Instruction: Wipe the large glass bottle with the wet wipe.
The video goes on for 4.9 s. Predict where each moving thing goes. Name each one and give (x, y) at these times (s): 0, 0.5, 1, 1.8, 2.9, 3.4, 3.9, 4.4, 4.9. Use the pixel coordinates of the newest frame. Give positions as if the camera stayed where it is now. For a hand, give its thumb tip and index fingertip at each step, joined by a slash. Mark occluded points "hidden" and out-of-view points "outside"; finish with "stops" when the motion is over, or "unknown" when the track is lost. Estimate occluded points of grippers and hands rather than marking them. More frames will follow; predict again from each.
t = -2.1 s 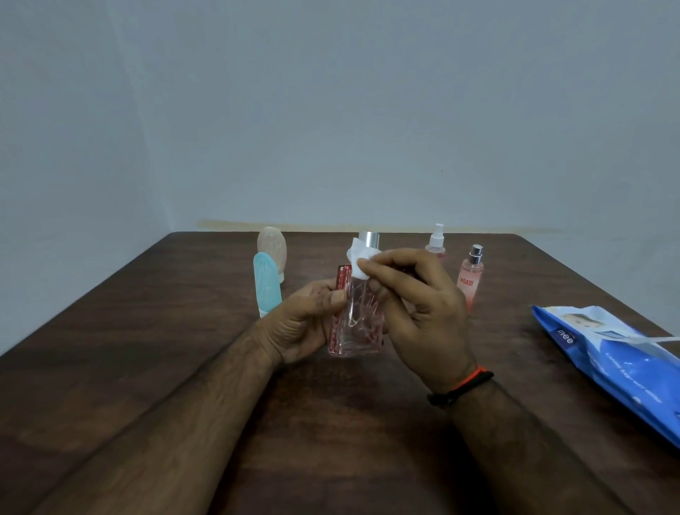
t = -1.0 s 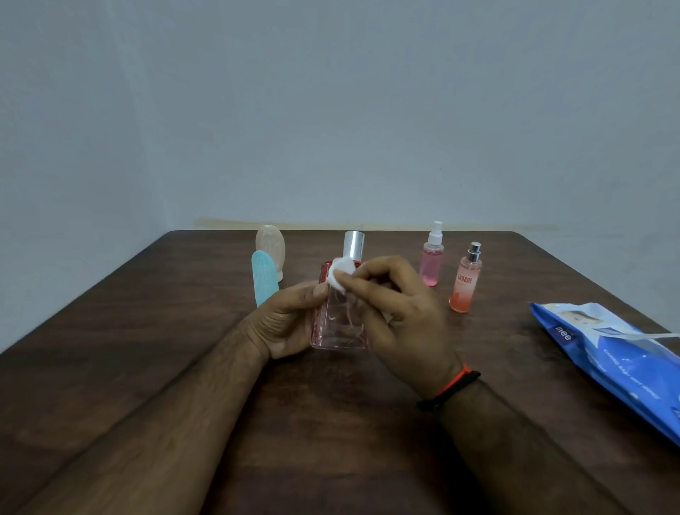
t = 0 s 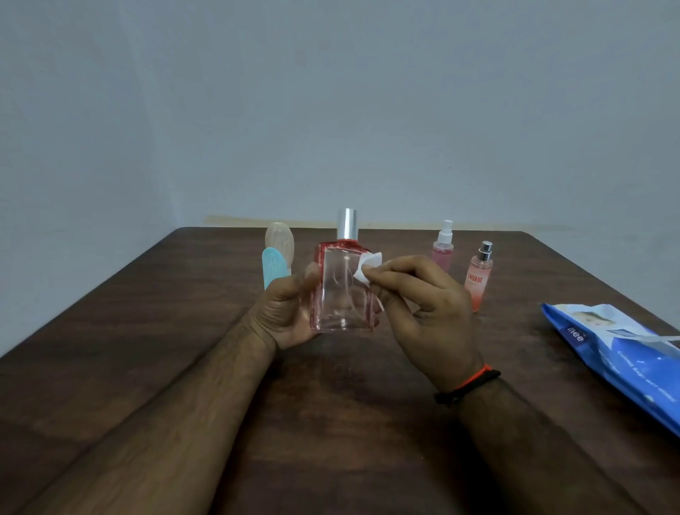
large red-edged glass perfume bottle: (344, 281) (346, 285) (347, 288) (358, 305) (338, 260) (350, 264) (356, 270) (355, 285) (346, 274)
white wet wipe: (368, 265) (372, 262) (376, 259) (363, 261) (358, 271) (349, 284) (362, 279) (361, 267) (357, 294)

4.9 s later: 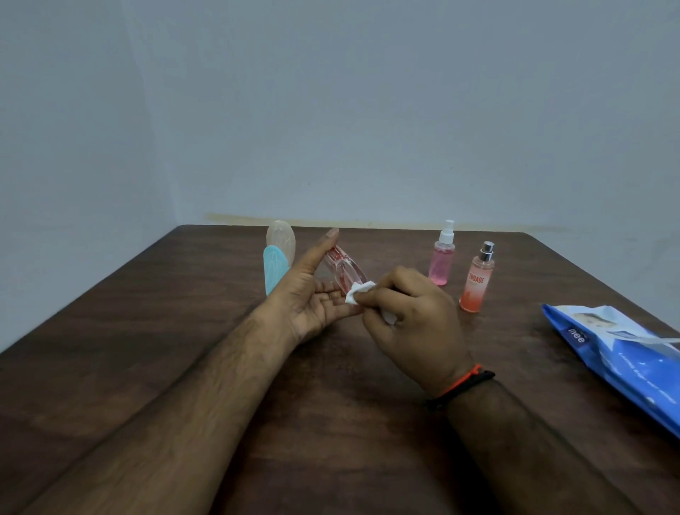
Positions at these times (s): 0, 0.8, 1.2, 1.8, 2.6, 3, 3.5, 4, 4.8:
large red-edged glass perfume bottle: (347, 272) (340, 260) (341, 264) (342, 271) (365, 307) (364, 297) (364, 294) (370, 284) (395, 281)
white wet wipe: (359, 292) (362, 295) (369, 284) (379, 281) (408, 269) (406, 246) (412, 247) (390, 262) (432, 254)
left hand: (347, 235)/(357, 280) (331, 227)/(343, 250) unknown
right hand: (369, 297)/(360, 293) (369, 298)/(363, 299) (377, 290)/(372, 290) (383, 281)/(385, 269) (415, 263)/(406, 248) (417, 259)/(404, 247) (424, 257)/(414, 238) (407, 274)/(390, 259) (424, 265)/(429, 249)

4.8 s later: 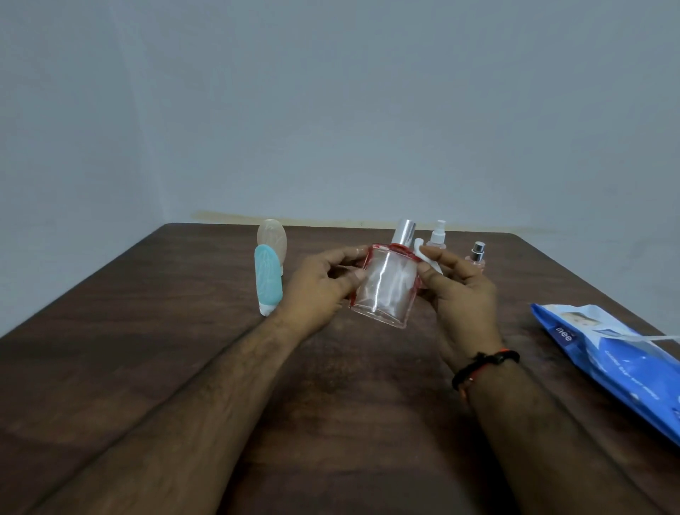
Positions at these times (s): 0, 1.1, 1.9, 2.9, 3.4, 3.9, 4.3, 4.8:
large red-edged glass perfume bottle: (388, 281) (391, 284) (370, 271) (366, 272) (352, 257) (351, 255) (343, 258) (346, 253)
white wet wipe: (425, 255) (418, 241) (384, 244) (373, 259) (355, 277) (337, 283) (361, 263) (356, 273)
left hand: (362, 275)/(365, 251) (392, 296)/(407, 267) (366, 263)/(394, 258) (349, 257)/(387, 262) (330, 241)/(368, 247) (339, 248)/(370, 257) (332, 239)/(365, 242) (344, 241)/(370, 253)
right hand: (417, 265)/(422, 250) (416, 257)/(420, 238) (400, 268)/(390, 240) (390, 275)/(376, 251) (374, 289)/(358, 275) (364, 295)/(338, 284) (389, 277)/(372, 265) (369, 283)/(365, 269)

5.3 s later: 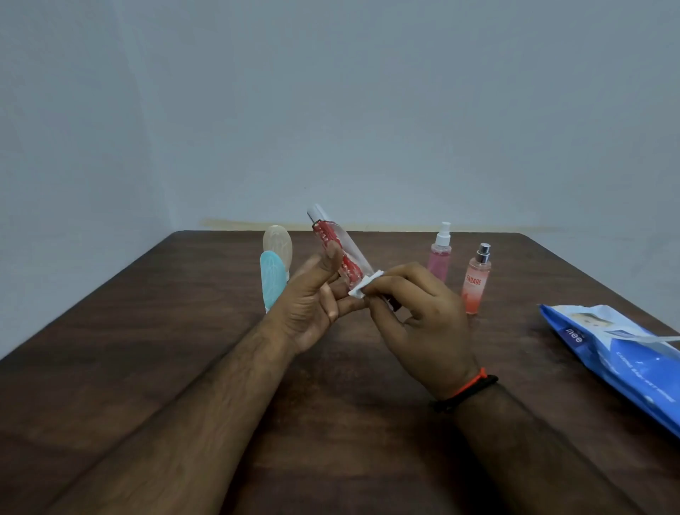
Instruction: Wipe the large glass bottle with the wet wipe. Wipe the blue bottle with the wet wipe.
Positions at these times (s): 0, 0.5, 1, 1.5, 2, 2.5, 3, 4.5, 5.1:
large red-edged glass perfume bottle: (345, 253) (349, 252) (372, 281) (367, 278) (382, 293) (366, 274) (387, 267) (351, 266) (351, 266)
white wet wipe: (364, 284) (361, 266) (378, 252) (392, 252) (401, 255) (429, 279) (433, 275) (316, 289) (305, 256)
blue squeeze bottle with white cap: (273, 281) (273, 281) (273, 281) (273, 281) (273, 281) (273, 281) (273, 281) (273, 284) (287, 276)
left hand: (350, 250)/(359, 246) (369, 273)/(343, 239) (393, 316)/(361, 242) (387, 305)/(360, 235) (398, 330)/(383, 254) (401, 294)/(350, 254) (412, 281)/(347, 257) (283, 327)/(269, 266) (317, 316)/(302, 273)
right hand: (374, 288)/(369, 282) (374, 284)/(369, 270) (389, 273)/(386, 255) (398, 268)/(397, 253) (402, 269)/(398, 258) (433, 270)/(433, 266) (440, 271)/(442, 263) (322, 283)/(321, 275) (319, 265)/(311, 251)

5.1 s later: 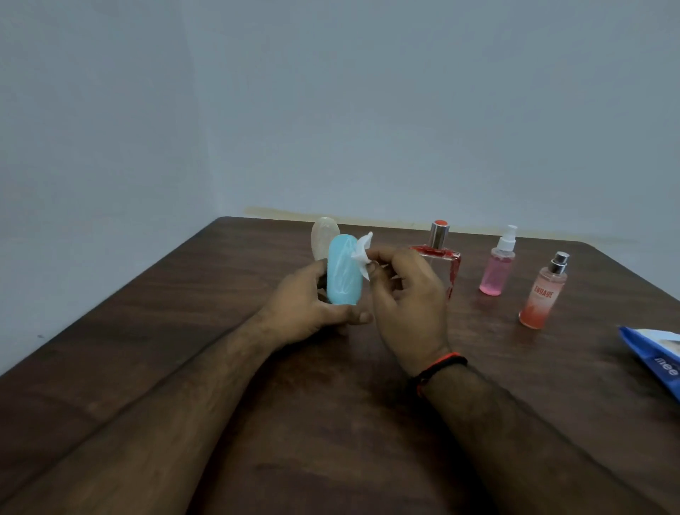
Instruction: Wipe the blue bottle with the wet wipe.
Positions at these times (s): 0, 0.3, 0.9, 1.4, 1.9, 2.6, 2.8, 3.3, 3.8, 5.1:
white wet wipe: (362, 254) (355, 249) (372, 253) (343, 263) (340, 276) (369, 250) (352, 267) (334, 282) (380, 243) (382, 253)
blue squeeze bottle with white cap: (343, 273) (353, 288) (358, 272) (349, 280) (348, 260) (352, 273) (338, 262) (347, 265) (362, 289) (334, 238)
left hand: (371, 318)/(354, 271) (376, 326)/(368, 274) (369, 321)/(354, 272) (369, 321)/(360, 272) (354, 311)/(341, 273) (367, 326)/(351, 274) (356, 312)/(333, 264) (359, 313)/(333, 265) (370, 331)/(348, 273) (317, 251)/(337, 259)
right hand: (377, 264)/(370, 249) (366, 267)/(359, 251) (387, 264)/(378, 253) (362, 280)/(348, 262) (358, 286)/(346, 282) (386, 265)/(375, 254) (367, 280)/(357, 268) (352, 289)/(341, 277) (395, 256)/(387, 241) (389, 258)/(387, 246)

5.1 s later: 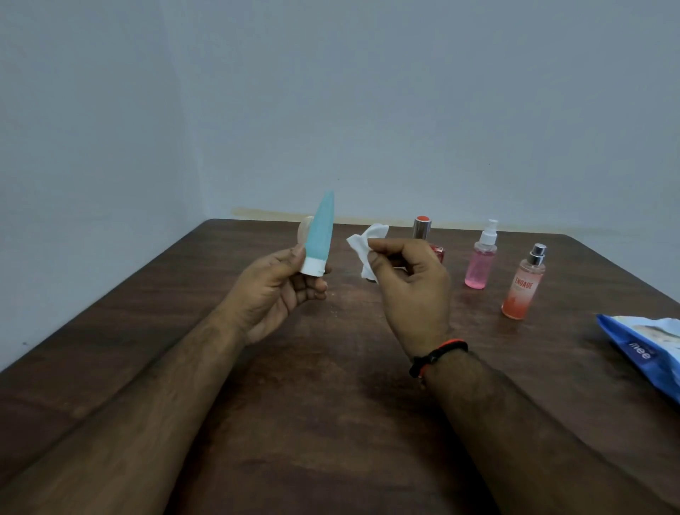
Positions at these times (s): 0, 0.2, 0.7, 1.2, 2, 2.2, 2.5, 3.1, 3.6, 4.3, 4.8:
white wet wipe: (367, 247) (364, 244) (365, 232) (325, 266) (316, 272) (324, 266) (366, 232) (353, 247) (331, 272) (335, 257) (354, 262)
blue squeeze bottle with white cap: (320, 234) (329, 240) (338, 259) (342, 246) (342, 243) (344, 244) (339, 250) (333, 247) (318, 243) (301, 243) (312, 248)
left hand: (304, 247)/(324, 255) (304, 248)/(331, 260) (318, 261)/(340, 271) (320, 260)/(340, 269) (322, 270)/(341, 264) (320, 269)/(339, 269) (321, 271)/(342, 272) (332, 261)/(350, 263) (325, 261)/(335, 262) (319, 249)/(331, 254) (326, 253)/(336, 260)
right hand: (374, 252)/(371, 240) (373, 251)/(370, 239) (369, 251)/(366, 233) (344, 274)/(334, 266) (332, 281)/(320, 274) (346, 273)/(334, 264) (380, 246)/(373, 238) (363, 265)/(355, 257) (350, 277)/(334, 270) (347, 270)/(344, 251) (367, 267)/(358, 262)

